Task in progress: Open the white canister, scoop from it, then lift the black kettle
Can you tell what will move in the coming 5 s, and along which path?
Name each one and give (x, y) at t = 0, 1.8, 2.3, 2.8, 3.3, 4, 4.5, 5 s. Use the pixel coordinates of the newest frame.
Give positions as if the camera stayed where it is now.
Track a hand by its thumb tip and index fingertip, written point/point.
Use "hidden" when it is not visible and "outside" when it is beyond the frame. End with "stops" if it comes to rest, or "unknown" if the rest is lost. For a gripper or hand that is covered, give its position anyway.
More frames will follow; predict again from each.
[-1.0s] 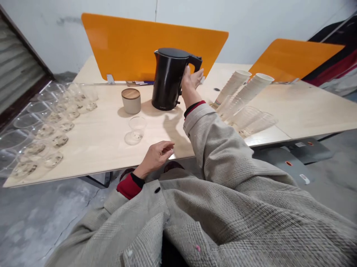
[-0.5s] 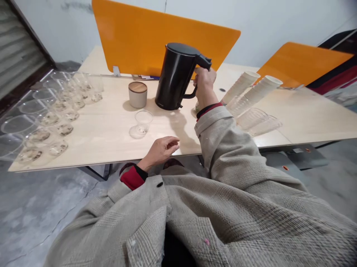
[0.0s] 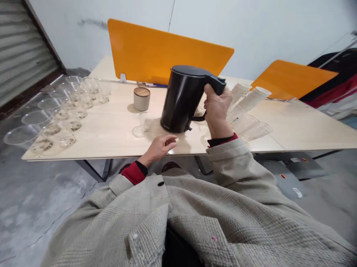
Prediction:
black electric kettle: (182, 99) (185, 123) (185, 125) (185, 123) (186, 111) (180, 87) (181, 84) (179, 83)
left hand: (177, 144)/(178, 140) (178, 139)/(180, 136) (178, 140)/(181, 135) (180, 141)/(179, 136) (175, 137)/(168, 126) (137, 131)/(135, 126) stops
right hand: (199, 81)/(202, 86) (184, 84)/(190, 89) unknown

